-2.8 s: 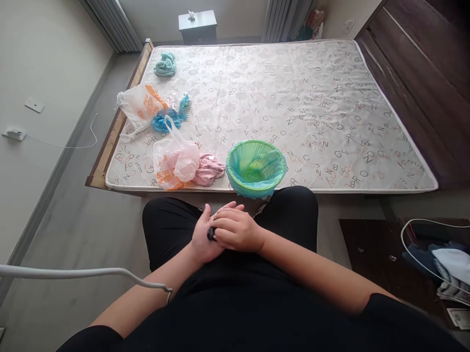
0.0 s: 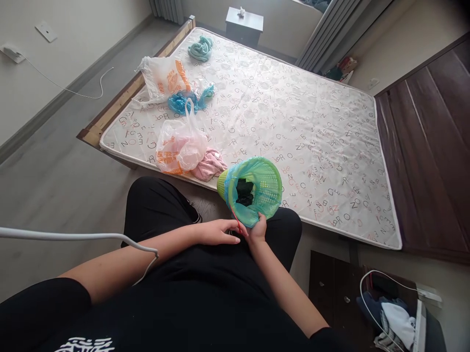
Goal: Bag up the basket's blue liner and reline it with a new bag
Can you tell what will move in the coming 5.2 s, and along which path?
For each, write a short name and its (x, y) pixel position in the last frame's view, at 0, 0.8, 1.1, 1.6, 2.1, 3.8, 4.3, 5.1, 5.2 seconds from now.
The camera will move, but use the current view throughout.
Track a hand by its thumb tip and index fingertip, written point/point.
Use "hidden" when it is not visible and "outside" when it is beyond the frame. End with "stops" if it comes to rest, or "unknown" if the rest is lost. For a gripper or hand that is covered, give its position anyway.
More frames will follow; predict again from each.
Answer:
green plastic mesh basket: (251, 192) (247, 187) (238, 181) (225, 192) (221, 197) (217, 198) (214, 203) (218, 206) (217, 207)
blue liner bag with red drawstring: (250, 195) (247, 190) (240, 182) (226, 194) (225, 199) (216, 204) (212, 208) (214, 211) (213, 213)
small black cloth: (245, 192) (249, 189) (249, 179) (227, 188) (226, 199) (212, 201) (209, 205) stops
left hand: (241, 243)/(249, 236) (236, 206)/(230, 210) (228, 200)/(221, 210) (207, 200)/(197, 207) (200, 197)/(199, 199) (188, 183)/(192, 184) (192, 185)/(194, 181) (196, 189)/(200, 182) (195, 189)/(200, 182)
right hand: (259, 211)/(254, 207) (259, 208)/(270, 203) (252, 209)/(270, 202) (271, 200)/(262, 198) (250, 195)/(250, 188) (246, 190)/(245, 189) (239, 194)/(240, 193) (237, 192)/(240, 189) (235, 188)/(239, 185)

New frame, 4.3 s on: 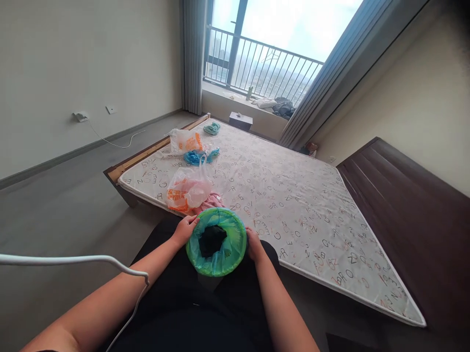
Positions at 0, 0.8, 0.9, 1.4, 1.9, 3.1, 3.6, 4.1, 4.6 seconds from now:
green plastic mesh basket: (216, 242) (218, 246) (218, 247) (212, 245) (212, 240) (212, 235) (212, 232) stops
blue liner bag with red drawstring: (216, 242) (218, 247) (218, 248) (211, 245) (211, 242) (212, 237) (212, 234) stops
small black cloth: (212, 241) (212, 241) (212, 243) (208, 241) (208, 240) (209, 235) (210, 233) (210, 233) (209, 228)
left hand: (200, 218)/(201, 216) (203, 222)/(206, 217) (203, 222)/(207, 217) (199, 218)/(202, 215) (195, 214)/(194, 220) (192, 212)/(192, 216) (193, 210)/(192, 214) (192, 210)/(192, 214) (188, 210)/(188, 213)
right hand: (242, 231)/(242, 230) (239, 230)/(242, 228) (239, 224)/(241, 223) (229, 234)/(229, 233) (227, 254)/(230, 253) (242, 241)/(248, 237) (244, 238)/(243, 241) (239, 242)/(238, 241) (237, 242)/(235, 241)

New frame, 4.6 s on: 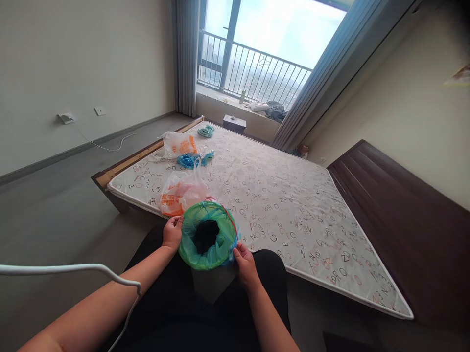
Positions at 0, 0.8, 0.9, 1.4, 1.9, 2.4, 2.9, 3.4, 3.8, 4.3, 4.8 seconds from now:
green plastic mesh basket: (208, 236) (214, 247) (213, 246) (214, 239) (214, 238) (214, 238) (214, 239) (216, 243) (218, 246) (218, 245) (240, 232)
blue liner bag with red drawstring: (208, 238) (214, 248) (213, 247) (215, 241) (216, 240) (216, 240) (216, 241) (213, 244) (209, 251) (209, 255) (214, 246)
small black cloth: (206, 235) (210, 243) (209, 243) (211, 240) (211, 240) (211, 240) (211, 240) (210, 241) (206, 243) (206, 242) (219, 232)
left hand: (183, 216)/(183, 219) (197, 225)/(196, 222) (197, 225)/(196, 222) (196, 223)/(193, 221) (197, 223)/(194, 223) (197, 223)/(195, 223) (196, 223)/(194, 223) (197, 223)/(194, 224) stops
right hand: (235, 248)/(232, 247) (227, 256)/(226, 259) (224, 256)/(224, 260) (235, 250)/(235, 253) (240, 247)/(239, 249) (241, 245)/(241, 248) (240, 246)/(239, 248) (211, 264)/(216, 273) (197, 291)/(206, 300) (239, 244)/(245, 237) (255, 238)/(255, 233)

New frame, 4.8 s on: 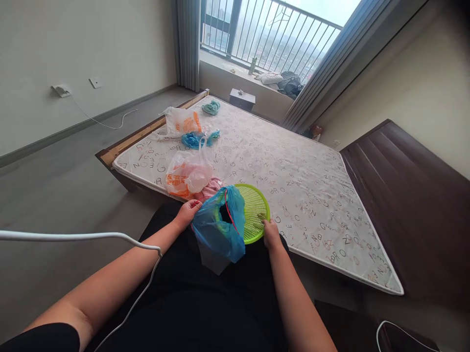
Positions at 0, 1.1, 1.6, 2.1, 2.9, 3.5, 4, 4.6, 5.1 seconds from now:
green plastic mesh basket: (245, 213) (263, 199) stops
blue liner bag with red drawstring: (220, 225) (234, 211) (243, 201) (256, 200) (248, 209) (252, 207) (259, 211) (251, 213) (253, 212)
left hand: (205, 203)/(202, 206) (207, 204)/(205, 207) (197, 192)/(197, 195) (207, 175)/(211, 171) (253, 202)/(253, 209) (236, 186)/(236, 196) (255, 207)/(250, 220) (252, 214)/(249, 214) (256, 216)/(252, 210)
right hand: (260, 220)/(261, 214) (257, 205)/(259, 202) (289, 198)/(290, 206) (310, 209)/(306, 214) (257, 203)/(255, 209) (243, 216)/(240, 216) (242, 222)/(245, 195) (253, 208)/(248, 206) unknown

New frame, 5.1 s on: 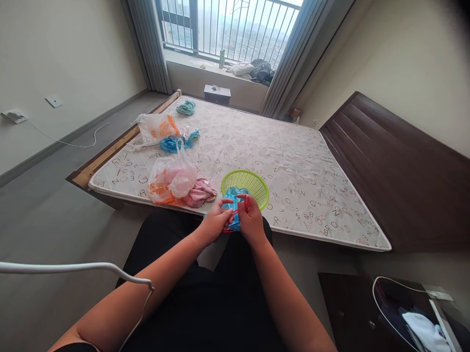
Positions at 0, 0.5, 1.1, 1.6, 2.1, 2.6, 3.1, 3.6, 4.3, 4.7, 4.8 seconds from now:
left hand: (237, 209)/(234, 204) (232, 211)/(234, 215) (228, 204)/(229, 208) (234, 211)/(236, 218) (232, 206)/(231, 212) (226, 203)/(225, 208) (227, 202)/(226, 207) (233, 206)/(232, 213) (230, 205)/(232, 211) stops

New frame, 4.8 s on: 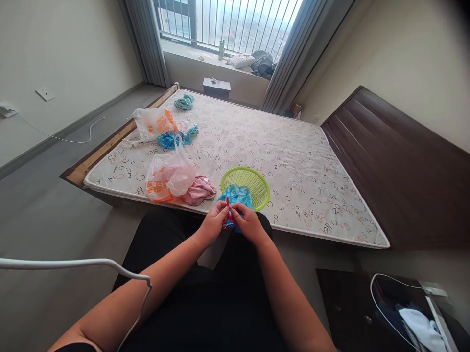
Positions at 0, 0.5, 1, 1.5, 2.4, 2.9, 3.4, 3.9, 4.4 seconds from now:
blue liner bag with red drawstring: (236, 202) (236, 201) (235, 203) (236, 197) (236, 198) (232, 203) (237, 203) (246, 197) (240, 206)
left hand: (232, 206)/(229, 210) (232, 205)/(227, 207) (231, 201)/(228, 203) (233, 193)/(235, 193) (226, 190)/(225, 194) (219, 198)/(222, 189) (231, 222)/(227, 228) (196, 199)/(196, 213) (236, 194)/(237, 198)
right hand: (231, 210)/(229, 212) (231, 209)/(228, 212) (258, 205)/(255, 204) (237, 218)/(233, 204) (223, 217)/(220, 211) (234, 193)/(231, 203) (275, 177)/(265, 179) (301, 181)/(293, 186) (243, 198)/(241, 191)

